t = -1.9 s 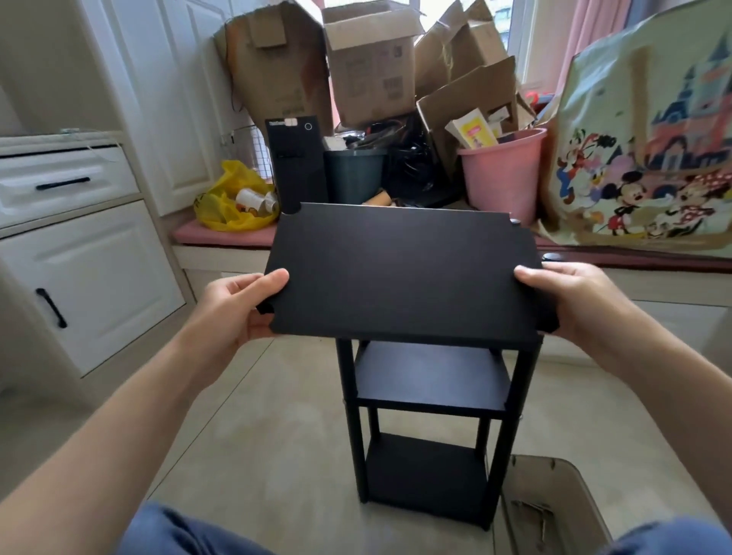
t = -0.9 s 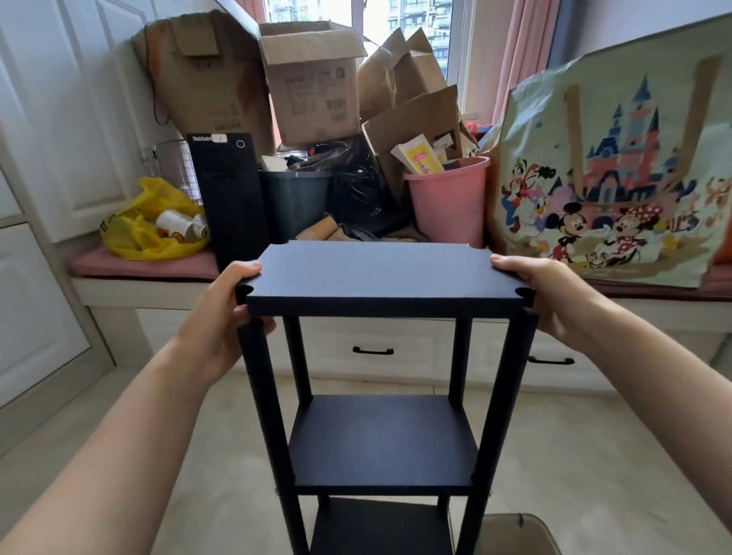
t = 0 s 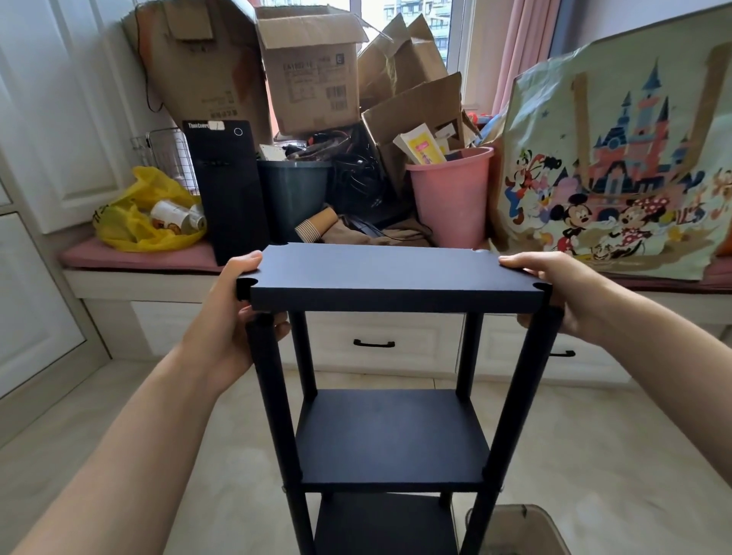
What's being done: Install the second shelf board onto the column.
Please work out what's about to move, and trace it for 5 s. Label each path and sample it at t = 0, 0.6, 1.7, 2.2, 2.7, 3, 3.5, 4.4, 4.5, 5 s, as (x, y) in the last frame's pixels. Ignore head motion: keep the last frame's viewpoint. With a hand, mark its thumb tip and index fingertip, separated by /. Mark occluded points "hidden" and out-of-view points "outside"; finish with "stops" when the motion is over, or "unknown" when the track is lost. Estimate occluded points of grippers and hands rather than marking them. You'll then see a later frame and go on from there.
black notched shelf board: (389, 274) (391, 288) (395, 319) (381, 313) (364, 290) (379, 292) (373, 295) (357, 304) (357, 304) (364, 290)
black four-post rack frame: (391, 441) (391, 441) (391, 441) (379, 431) (368, 411) (384, 414) (388, 418) (372, 430) (373, 431) (375, 436)
left hand: (262, 249)/(283, 268) (288, 278)/(300, 295) (290, 316)/(312, 312) (278, 312)/(296, 315) (314, 309)/(322, 322) (362, 326)/(368, 332) (367, 335)/(377, 326) (379, 342)/(384, 325) (379, 342)/(382, 324) (385, 338)/(391, 317)
right hand: (495, 259)/(494, 273) (496, 276)/(493, 290) (500, 311)/(493, 320) (510, 309)/(496, 313) (454, 307)/(444, 320) (407, 294)/(406, 303) (393, 301)/(396, 337) (396, 341)/(383, 324) (397, 341)/(384, 317) (400, 342)/(391, 319)

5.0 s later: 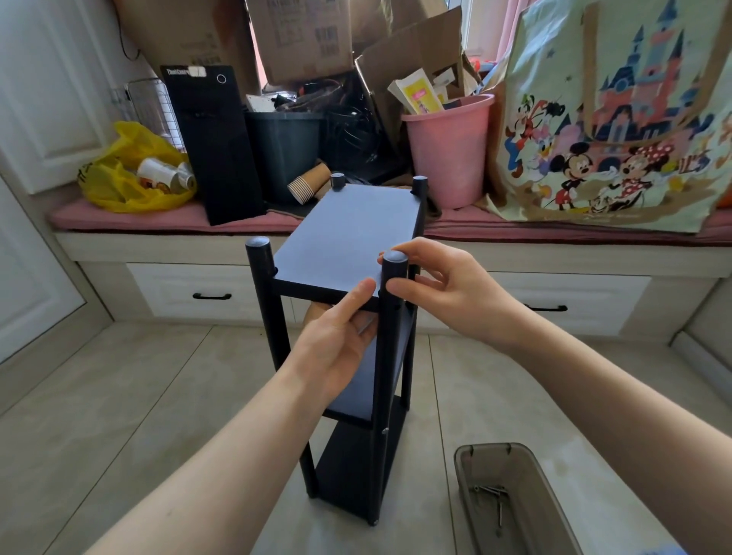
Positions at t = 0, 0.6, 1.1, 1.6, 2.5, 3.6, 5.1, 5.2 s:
black notched shelf board: (351, 235) (350, 243) (357, 248) (361, 252) (365, 260) (368, 260) (355, 246) (356, 246)
translucent gray plastic bin: (511, 501) (511, 501) (511, 501) (511, 501) (446, 504) (437, 509) stops
silver bolt: hidden hidden hidden hidden hidden hidden (414, 423) (405, 403)
left hand: (373, 282)/(380, 262) (371, 278)/(374, 259) (378, 285)/(386, 268) (380, 284)/(383, 274) (383, 289)/(392, 291) (388, 295)/(389, 292) (384, 285)/(392, 275) (383, 286)/(392, 277)
right hand: (386, 282)/(378, 261) (388, 282)/(379, 263) (466, 387)/(461, 391) (467, 504)/(479, 506) (414, 523)/(416, 522) (433, 512)/(431, 503) (431, 422)/(424, 416) (422, 404)/(418, 398)

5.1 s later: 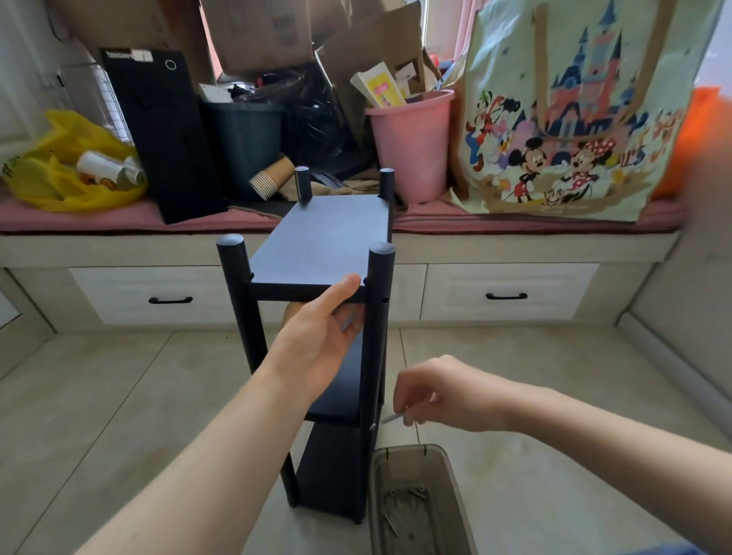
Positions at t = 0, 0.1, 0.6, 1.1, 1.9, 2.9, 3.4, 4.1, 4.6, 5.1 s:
silver bolt: (392, 417) (383, 397) (394, 313) (394, 310) (394, 312) (384, 304) stops
right hand: (408, 413)/(401, 408) (400, 396)/(396, 390) (400, 333)/(406, 323) (399, 335)/(405, 323) (403, 335)/(408, 325) (381, 313)/(390, 306) (382, 311)/(393, 306) (382, 310)/(389, 305) (387, 306)/(390, 308) (387, 302)/(391, 306)

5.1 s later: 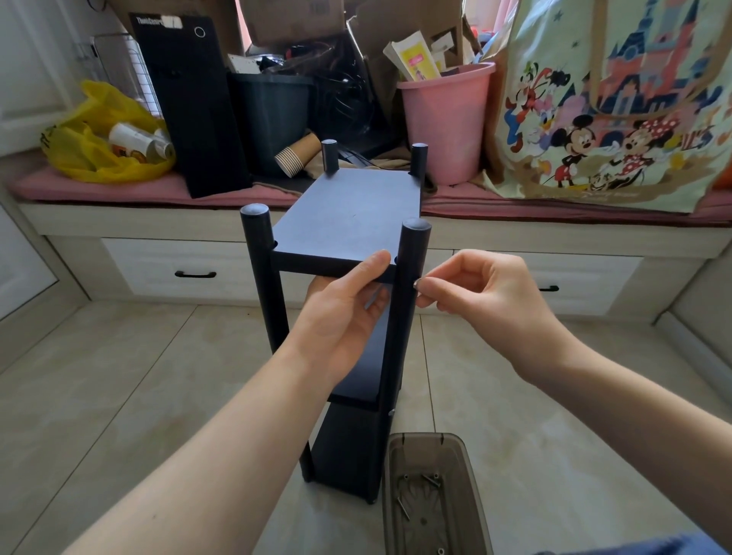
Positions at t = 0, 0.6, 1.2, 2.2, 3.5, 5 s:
black notched shelf board: (351, 214) (350, 213) (350, 215) (344, 221) (351, 209) (330, 206)
black four-post rack frame: (365, 368) (365, 368) (365, 368) (365, 368) (365, 368) (351, 355)
left hand: (386, 258)/(387, 248) (387, 258)/(386, 245) (387, 258)/(385, 247) (381, 264)/(383, 267) (387, 257)/(380, 250) (355, 250)/(369, 245)
right hand: (418, 283)/(422, 288) (418, 288)/(422, 287) (434, 440)/(432, 440) (407, 483)/(403, 474) (419, 446)/(423, 453) (376, 270)/(354, 283)

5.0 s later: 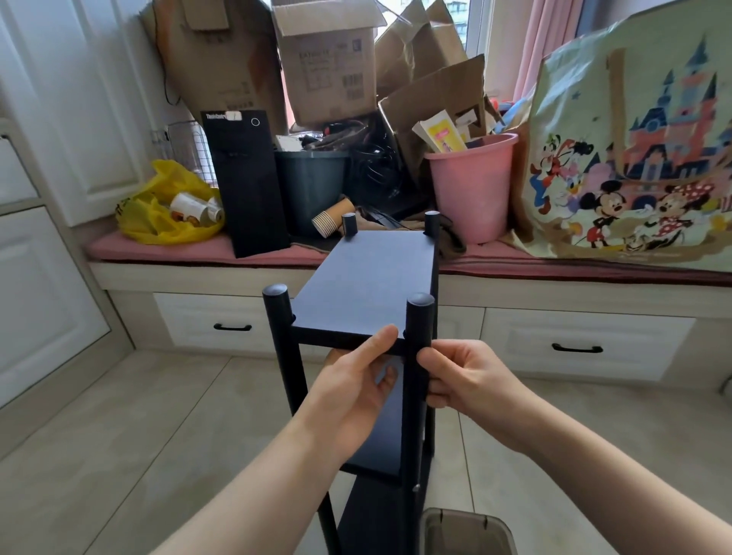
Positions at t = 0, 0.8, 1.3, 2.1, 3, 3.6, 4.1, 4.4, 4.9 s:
black notched shelf board: (366, 280) (180, 305) (137, 405) (152, 526) (154, 532) (160, 533) (161, 547) stops
black four-post rack frame: (387, 435) (247, 400) (228, 431) (252, 485) (257, 485) (255, 493) (258, 500) stops
left hand: (392, 330)/(403, 320) (171, 321)/(191, 317) (105, 460)/(136, 443) outside outside outside outside outside outside
right hand: (412, 349)/(390, 359) (182, 319)/(201, 349) (94, 454)/(122, 456) outside (180, 526)/(177, 531) (186, 454)/(191, 448) (177, 464)/(186, 457) (181, 480)/(156, 474) (185, 480)/(164, 481)

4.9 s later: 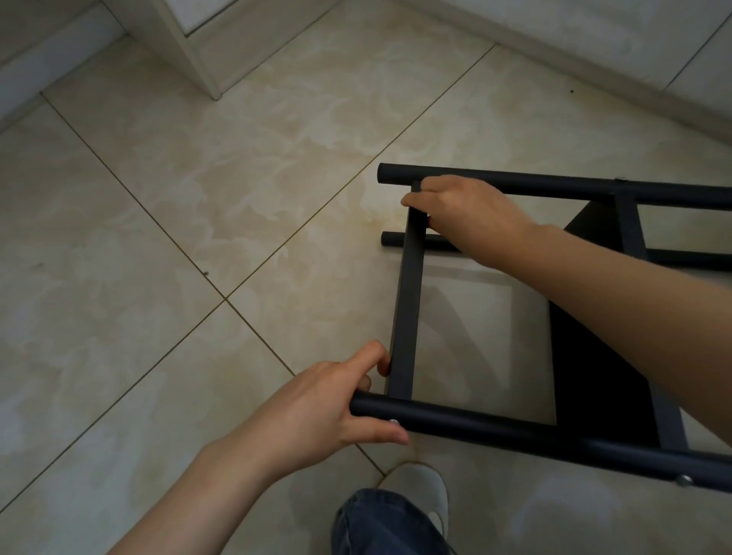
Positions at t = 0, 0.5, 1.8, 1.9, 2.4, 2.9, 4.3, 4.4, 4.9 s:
black four-post rack frame: (604, 338) (612, 342) (622, 333) (622, 334) (619, 335) (625, 333) (630, 331) stops
silver bolt: (393, 422) (396, 424) (393, 427) (393, 427) (393, 427) (393, 427) (388, 439) (387, 439) (382, 436)
left hand: (414, 443)/(393, 381) (416, 450)/(400, 384) (429, 189)/(428, 202) (436, 189)/(433, 203) (417, 190)/(418, 200) (456, 207)/(429, 227) (402, 459)/(441, 347) (404, 453)/(436, 346) (399, 439)/(420, 345)
right hand: (438, 211)/(410, 196) (443, 211)/(414, 195) (457, 178)/(470, 174) (456, 177)/(468, 173) (455, 177)/(469, 177) (470, 178)/(464, 180) (431, 371)/(426, 381) (431, 371)/(424, 383) (427, 385)/(424, 382)

